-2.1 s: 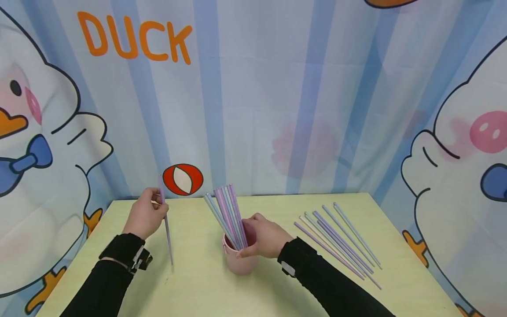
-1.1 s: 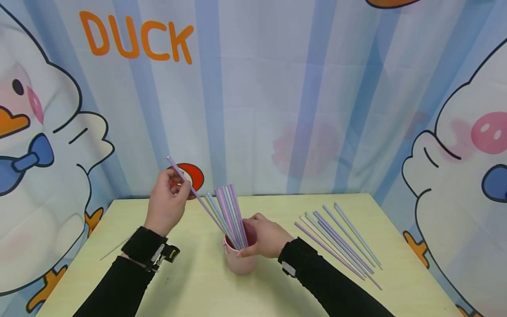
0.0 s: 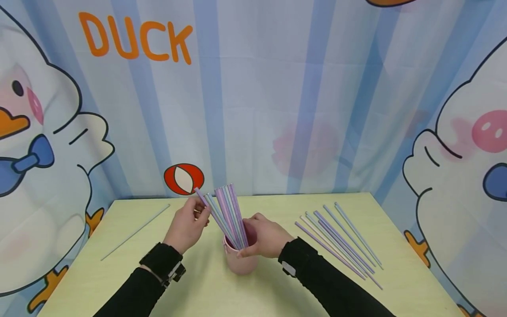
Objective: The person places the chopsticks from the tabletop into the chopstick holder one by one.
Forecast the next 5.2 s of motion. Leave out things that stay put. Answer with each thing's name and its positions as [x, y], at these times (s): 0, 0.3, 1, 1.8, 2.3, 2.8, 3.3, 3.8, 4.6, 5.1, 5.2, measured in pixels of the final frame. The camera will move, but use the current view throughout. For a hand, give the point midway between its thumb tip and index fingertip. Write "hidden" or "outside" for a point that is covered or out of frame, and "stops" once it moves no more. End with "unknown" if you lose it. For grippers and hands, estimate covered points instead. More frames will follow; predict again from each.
pale green chopstick: [136, 232] [136, 232] [136, 232] [136, 232] [138, 226] [141, 227] [146, 234] [153, 229] [169, 203] [182, 195] [184, 196]
left hand: [212, 204] [215, 209] [203, 216] [163, 216] [156, 220] [158, 222] [160, 229] [164, 219] [173, 191] [191, 185] [194, 184]

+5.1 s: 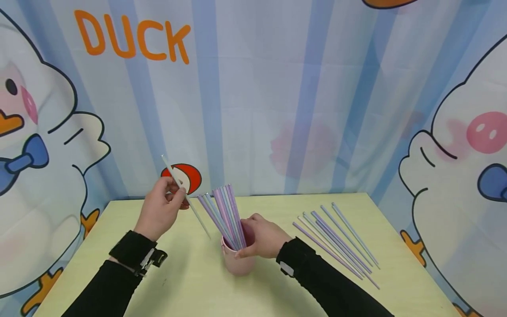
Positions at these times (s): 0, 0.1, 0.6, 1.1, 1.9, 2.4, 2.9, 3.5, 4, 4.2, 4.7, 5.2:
pale green chopstick: [186, 196] [189, 197] [205, 201] [212, 212] hidden hidden hidden hidden hidden hidden hidden hidden
purple chopstick: [326, 249] [326, 249] [326, 249] [326, 249] [326, 249] [326, 249] [326, 249] [323, 247] [320, 245] [320, 245] [319, 248] [313, 239]
left hand: [189, 185] [191, 185] [207, 191] [212, 204] [218, 221] [236, 228] [245, 229] stops
right hand: [237, 234] [237, 234] [237, 234] [237, 234] [236, 234] [242, 227] [245, 225] [279, 218] [301, 226] [302, 230] [299, 230] [297, 219]

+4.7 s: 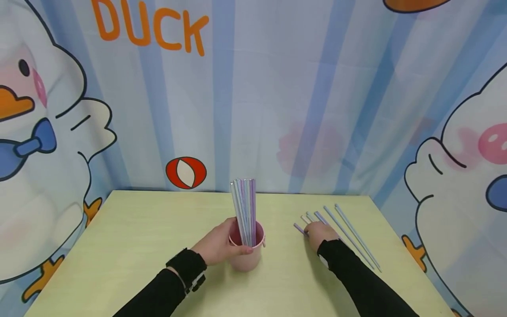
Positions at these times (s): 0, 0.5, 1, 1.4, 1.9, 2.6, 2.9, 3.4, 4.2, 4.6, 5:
purple chopstick: [322, 248] [317, 239] [307, 218] [292, 201] [273, 186] [259, 203] [258, 208] [259, 212] hidden hidden hidden
right hand: [303, 230] [301, 219] [299, 189] [292, 171] [276, 161] [258, 183] [257, 191] [261, 196] [310, 219] [312, 230] [311, 231]

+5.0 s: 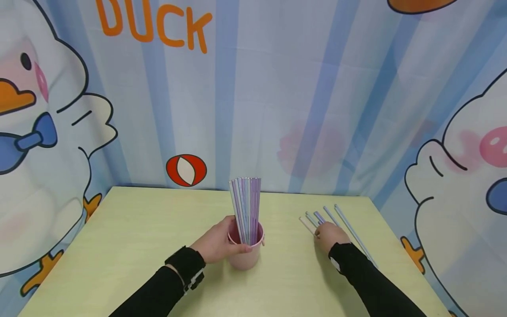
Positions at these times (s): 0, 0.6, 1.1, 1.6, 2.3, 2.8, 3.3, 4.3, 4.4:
pale pink chopstick: [326, 246] [319, 247] [306, 229] [294, 189] [275, 178] [264, 193] [261, 204] [259, 211] [259, 211]
right hand: [310, 231] [303, 231] [297, 216] [289, 178] [274, 165] [263, 177] [260, 192] [284, 208] [292, 210]

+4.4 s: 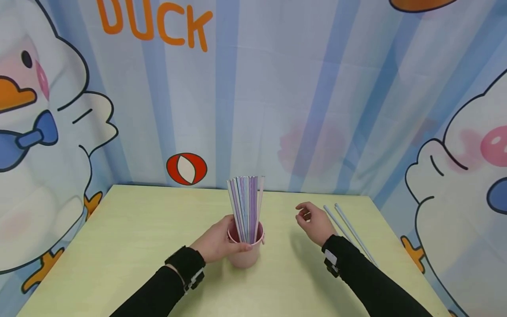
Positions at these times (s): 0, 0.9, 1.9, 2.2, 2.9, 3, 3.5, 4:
pale green chopstick: hidden [331, 242] [319, 245] [314, 246] [299, 219] [296, 210] [283, 190] [271, 185]
right hand: [292, 209] [316, 227] [304, 232] [300, 232] [291, 203] [289, 196] [281, 174] [274, 167]

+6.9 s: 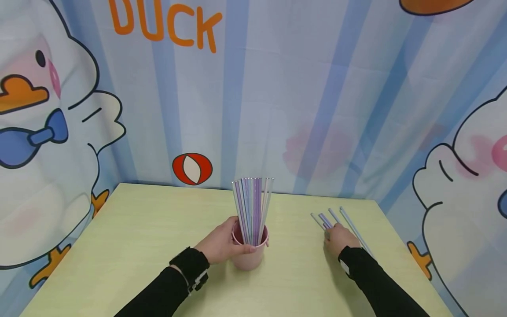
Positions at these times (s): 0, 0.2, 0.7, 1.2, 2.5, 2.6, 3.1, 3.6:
pale green chopstick: [337, 242] [337, 242] [335, 246] [328, 250] [293, 189] [291, 187] [278, 188] [274, 197]
right hand: [320, 232] [319, 231] [319, 232] [314, 231] [291, 175] [289, 173] [280, 171] [274, 182]

